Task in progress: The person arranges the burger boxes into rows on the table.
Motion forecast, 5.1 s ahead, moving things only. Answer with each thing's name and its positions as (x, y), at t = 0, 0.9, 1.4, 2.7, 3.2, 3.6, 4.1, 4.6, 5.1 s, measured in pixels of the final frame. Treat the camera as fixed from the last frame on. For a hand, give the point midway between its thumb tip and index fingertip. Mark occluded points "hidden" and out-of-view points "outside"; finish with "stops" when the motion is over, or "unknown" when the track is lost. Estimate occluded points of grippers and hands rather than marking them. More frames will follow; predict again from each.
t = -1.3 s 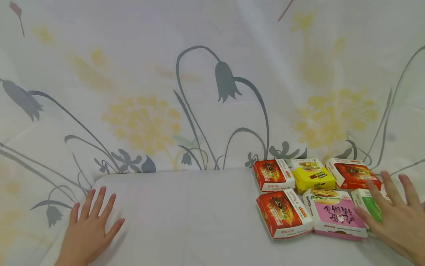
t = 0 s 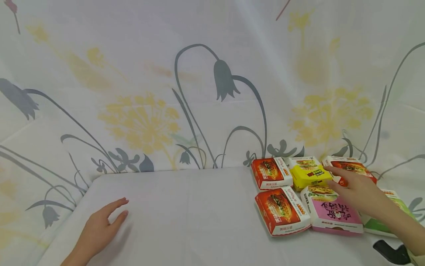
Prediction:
red and white burger box: (272, 173) (272, 173) (272, 173) (254, 176) (243, 178) (236, 180) (224, 184) (212, 190) (201, 189)
left hand: (132, 205) (155, 204) (168, 207) (180, 202) (192, 196) (200, 191) (201, 187) (200, 184) (193, 182)
right hand: (324, 175) (292, 156) (281, 160) (261, 166) (249, 168) (240, 171) (229, 175) (217, 180) (207, 179)

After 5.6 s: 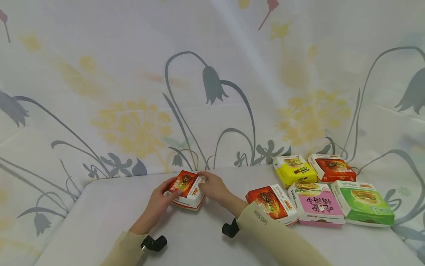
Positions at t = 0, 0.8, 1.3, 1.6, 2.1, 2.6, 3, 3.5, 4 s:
left hand: (181, 183) (180, 182) (180, 181) (180, 181) (178, 180) (174, 178) (172, 177) (181, 182) (180, 185)

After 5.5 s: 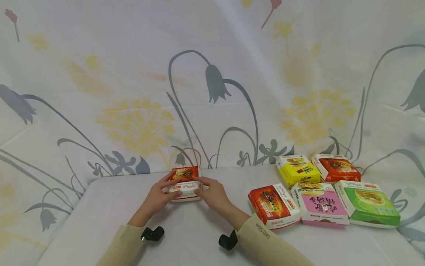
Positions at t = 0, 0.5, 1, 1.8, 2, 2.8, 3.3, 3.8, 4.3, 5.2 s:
red and white burger box: (274, 207) (274, 207) (274, 207) (274, 207) (274, 207) (273, 207) (269, 209) (255, 214) (242, 217) (221, 221)
right hand: (196, 184) (196, 178) (208, 170) (261, 176) (266, 178) (265, 192) (264, 193) (256, 197) (246, 199) (226, 204)

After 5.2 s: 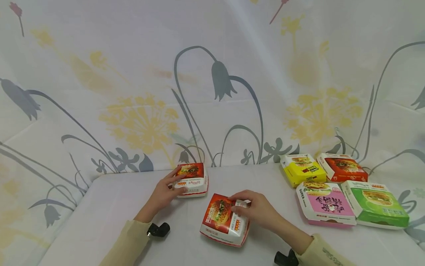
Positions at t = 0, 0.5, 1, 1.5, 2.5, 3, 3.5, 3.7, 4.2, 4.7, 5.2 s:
red and white burger box: (226, 220) (215, 223) (211, 223) (203, 224) (195, 225) (195, 224) (195, 222) (195, 220) (195, 219) (191, 221) (187, 222)
left hand: (189, 181) (189, 181) (184, 181) (185, 206) (183, 213) (183, 210) (183, 208) (185, 210) (186, 214) (185, 214) (189, 220)
right hand: (231, 203) (222, 206) (218, 207) (211, 207) (207, 210) (207, 212) (207, 212) (207, 211) (206, 211) (202, 218) (198, 221)

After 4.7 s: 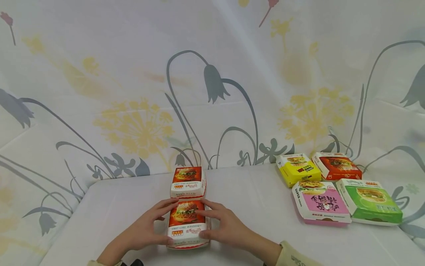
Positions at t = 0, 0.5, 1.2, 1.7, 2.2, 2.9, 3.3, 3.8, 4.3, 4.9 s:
yellow burger box: (299, 169) (299, 169) (299, 169) (299, 169) (299, 169) (299, 169) (299, 171) (293, 170) (277, 175) (261, 179)
left hand: (181, 218) (186, 223) (189, 226) stops
right hand: (198, 220) (194, 224) (203, 216) (225, 199) (263, 168) (303, 153) (301, 162) (294, 165) (279, 169) (262, 173)

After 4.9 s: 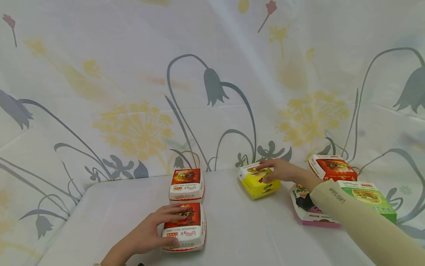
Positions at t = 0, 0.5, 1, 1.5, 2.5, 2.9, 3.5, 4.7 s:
yellow burger box: (260, 180) (249, 182) (239, 183) (234, 183) (232, 183) (232, 183) (231, 183) (229, 184)
left hand: (187, 226) (187, 228) (188, 227) (188, 226) (206, 170) (216, 168) (223, 178) (223, 178)
right hand: (260, 174) (249, 176) (239, 177) (236, 178) (236, 176) (236, 176) (237, 175) (243, 175)

